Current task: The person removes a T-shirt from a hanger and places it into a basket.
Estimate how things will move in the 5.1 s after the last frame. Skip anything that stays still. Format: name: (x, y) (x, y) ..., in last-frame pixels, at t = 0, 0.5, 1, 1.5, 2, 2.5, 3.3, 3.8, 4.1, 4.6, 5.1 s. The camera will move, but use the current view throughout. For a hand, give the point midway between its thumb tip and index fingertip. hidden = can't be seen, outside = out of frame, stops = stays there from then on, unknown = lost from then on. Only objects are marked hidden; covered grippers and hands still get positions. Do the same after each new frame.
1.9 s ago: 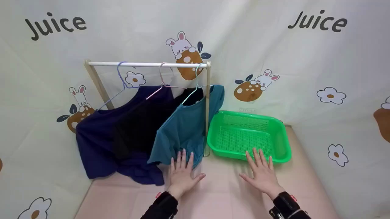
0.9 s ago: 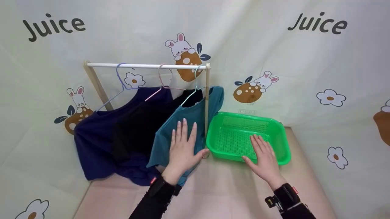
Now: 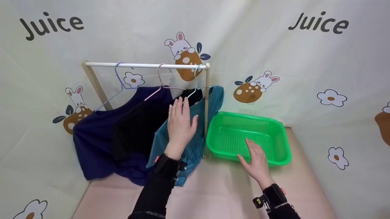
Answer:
teal T-shirt: (163, 137) (163, 137) (193, 128) (181, 127) (177, 132) (175, 137) (172, 136) (186, 143) (191, 149) (196, 150) (202, 152)
light blue hanger: (196, 91) (196, 91) (190, 89) (172, 88) (167, 104) (158, 116) (154, 110) (179, 118) (186, 125) (188, 127) (178, 123)
left hand: (189, 108) (193, 98) (188, 93) (166, 91) (162, 110) (154, 122) (152, 114) (176, 119) (183, 123) (184, 126) (172, 123)
right hand: (239, 149) (227, 152) (223, 154) (223, 154) (224, 152) (225, 149) (231, 132) (228, 128) (228, 136) (242, 139) (257, 142)

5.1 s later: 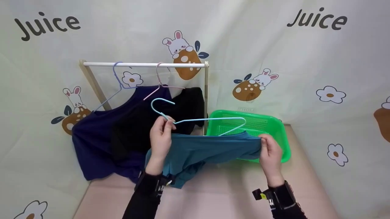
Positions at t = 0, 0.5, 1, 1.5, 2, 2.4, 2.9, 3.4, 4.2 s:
teal T-shirt: (201, 151) (204, 163) (207, 167) (221, 162) (237, 176) (229, 184) (226, 185) (224, 185) (221, 185)
light blue hanger: (177, 122) (190, 119) (180, 114) (164, 115) (154, 117) (148, 114) (163, 97) (174, 85) (187, 88)
left hand: (171, 122) (183, 120) (172, 117) (156, 119) (147, 120) (143, 117) (160, 99) (171, 87) (184, 92)
right hand: (256, 140) (237, 144) (236, 152) (275, 141) (273, 139) (252, 154) (240, 171) (233, 177) (221, 180)

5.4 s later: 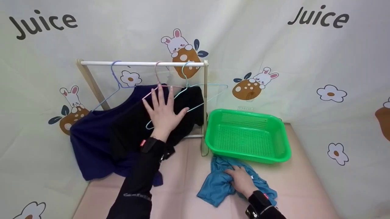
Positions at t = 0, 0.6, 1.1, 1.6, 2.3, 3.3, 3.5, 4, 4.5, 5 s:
teal T-shirt: (225, 181) (233, 170) (242, 143) (245, 124) (238, 144) stops
black T-shirt: (141, 125) (141, 125) (141, 125) (141, 125) (141, 125) (159, 123) (157, 124) (157, 132) (157, 140) (158, 150)
pink hanger: (159, 85) (159, 85) (159, 85) (159, 85) (159, 85) (149, 78) (141, 81) (141, 95) (142, 113) (146, 129)
left hand: (177, 99) (164, 97) (162, 98) (161, 99) (159, 93) (147, 84) (138, 85) (137, 99) (137, 116) (140, 131)
right hand: (226, 178) (236, 162) (249, 136) (254, 117) (249, 126) (247, 135) (246, 134) (238, 133) (230, 135) (222, 140)

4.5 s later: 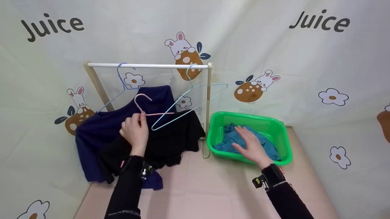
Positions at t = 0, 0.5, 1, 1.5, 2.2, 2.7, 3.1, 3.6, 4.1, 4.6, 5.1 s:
black T-shirt: (160, 141) (160, 152) (170, 158) (177, 158) (186, 158) (190, 154) (190, 155) (206, 157) (210, 161) (206, 170) (206, 172)
pink hanger: (145, 114) (148, 130) (162, 141) (174, 143) (175, 137) (173, 135) (171, 135) (166, 135) (173, 132) (172, 125) (167, 122)
left hand: (140, 118) (143, 132) (157, 142) (169, 143) (171, 138) (169, 135) (168, 134) (160, 137) (167, 134) (165, 129) (159, 125)
right hand: (232, 138) (224, 142) (214, 148) (209, 152) (231, 141) (233, 140) (232, 143) (254, 136) (247, 141) (234, 152) (232, 160)

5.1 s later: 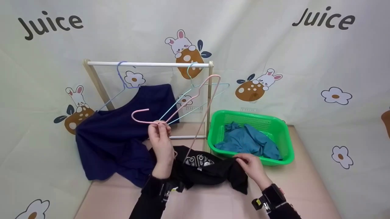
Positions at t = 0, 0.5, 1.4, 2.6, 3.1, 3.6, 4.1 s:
black T-shirt: (207, 172) (205, 171) (205, 176) (199, 178) (204, 178) (222, 179) (221, 180)
pink hanger: (167, 122) (152, 118) (126, 124) (117, 124) (125, 119) (130, 112) (147, 93)
left hand: (159, 125) (146, 122) (120, 127) (109, 127) (119, 122) (125, 114) (142, 97)
right hand: (233, 160) (238, 157) (251, 151) (205, 184) (215, 181) (239, 176) (239, 167)

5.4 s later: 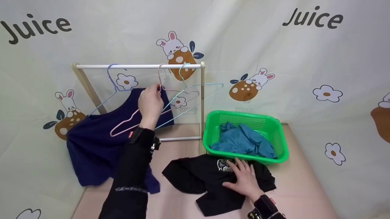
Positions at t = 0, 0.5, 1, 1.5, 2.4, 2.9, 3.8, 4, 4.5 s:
black T-shirt: (216, 181) (216, 181) (216, 181) (218, 177) (225, 154) (240, 124) (239, 140) stops
left hand: (157, 91) (158, 95) (155, 104) unknown
right hand: (223, 173) (215, 179) (216, 183) (225, 176) (235, 139) (256, 112) (250, 129) (249, 133) (246, 140)

